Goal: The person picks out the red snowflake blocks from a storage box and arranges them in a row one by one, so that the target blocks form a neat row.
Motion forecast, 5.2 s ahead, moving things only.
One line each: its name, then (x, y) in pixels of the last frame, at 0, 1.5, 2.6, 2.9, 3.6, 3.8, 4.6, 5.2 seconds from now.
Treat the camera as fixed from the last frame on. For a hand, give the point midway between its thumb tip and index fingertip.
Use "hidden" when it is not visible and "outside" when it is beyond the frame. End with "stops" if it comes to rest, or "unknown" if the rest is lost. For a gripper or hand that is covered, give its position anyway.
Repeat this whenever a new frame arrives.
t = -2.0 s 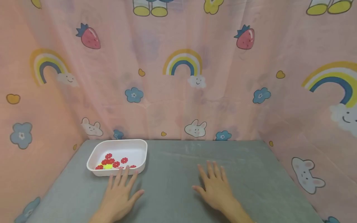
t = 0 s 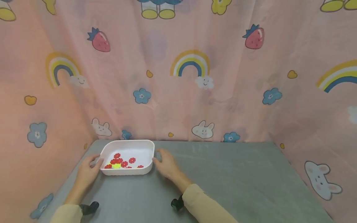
white plastic storage box: (127, 157) (141, 162) (157, 174) (158, 178) (158, 183) stops
left hand: (108, 156) (123, 160) (138, 172) (139, 175) (139, 179) (139, 178) (140, 176) (140, 175)
right hand: (160, 153) (169, 160) (189, 172) (190, 175) (191, 181) (192, 180) (176, 180) (170, 189)

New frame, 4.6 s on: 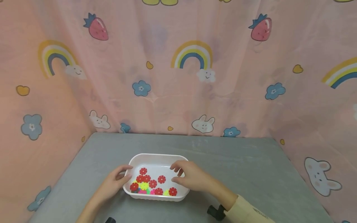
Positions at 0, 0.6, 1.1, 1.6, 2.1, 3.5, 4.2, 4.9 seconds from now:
red snowflake block: (173, 191) (173, 191) (172, 190) (171, 190) (170, 189) (195, 156) stops
right hand: (176, 175) (169, 184) (171, 190) (170, 192) (169, 185) (200, 154) stops

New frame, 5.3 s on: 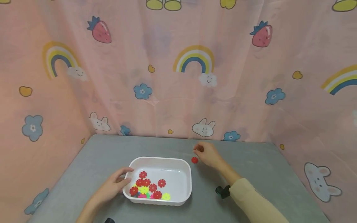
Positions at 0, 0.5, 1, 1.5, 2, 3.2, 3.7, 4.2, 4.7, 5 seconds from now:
red snowflake block: (162, 183) (162, 183) (162, 183) (162, 183) (161, 183) (164, 178) (179, 170) (195, 161) (200, 157) (201, 157)
right hand: (198, 150) (186, 155) (172, 166) (167, 176) (166, 181) (171, 176) (185, 168) (201, 159) (206, 155) (207, 155)

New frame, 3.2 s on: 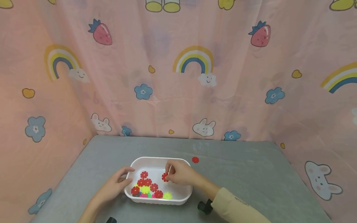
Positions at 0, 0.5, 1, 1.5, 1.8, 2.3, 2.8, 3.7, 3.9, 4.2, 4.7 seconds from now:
red snowflake block: (165, 177) (180, 170) (195, 161) (201, 156) (202, 157) (203, 160) stops
right hand: (171, 176) (186, 168) (202, 159) (207, 155) (207, 154) (208, 157) (208, 157) (203, 148) (196, 150) (183, 161) (168, 179)

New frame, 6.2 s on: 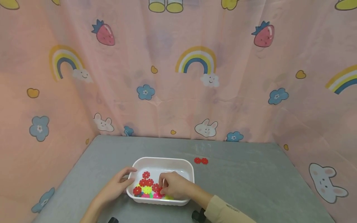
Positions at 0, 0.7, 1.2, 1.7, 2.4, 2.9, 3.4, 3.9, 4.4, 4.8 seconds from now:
red snowflake block: (161, 192) (175, 180) (185, 175) (195, 166) (206, 155) (210, 156) (211, 161) stops
right hand: (166, 189) (181, 179) (190, 173) (201, 163) (212, 152) (216, 153) (216, 157) (216, 158) (217, 158) (219, 159)

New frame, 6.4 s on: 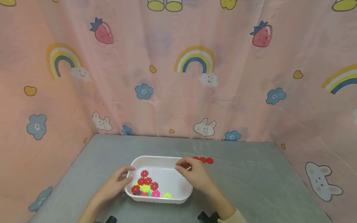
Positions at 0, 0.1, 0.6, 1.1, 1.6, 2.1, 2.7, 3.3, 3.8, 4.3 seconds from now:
red snowflake block: (155, 186) (155, 186) (155, 186) (155, 186) (154, 187) (155, 185) (163, 176) (184, 167) (206, 153) (215, 150)
right hand: (181, 166) (177, 167) (162, 174) (160, 182) (159, 186) (161, 184) (169, 174) (190, 165) (212, 151) (222, 148)

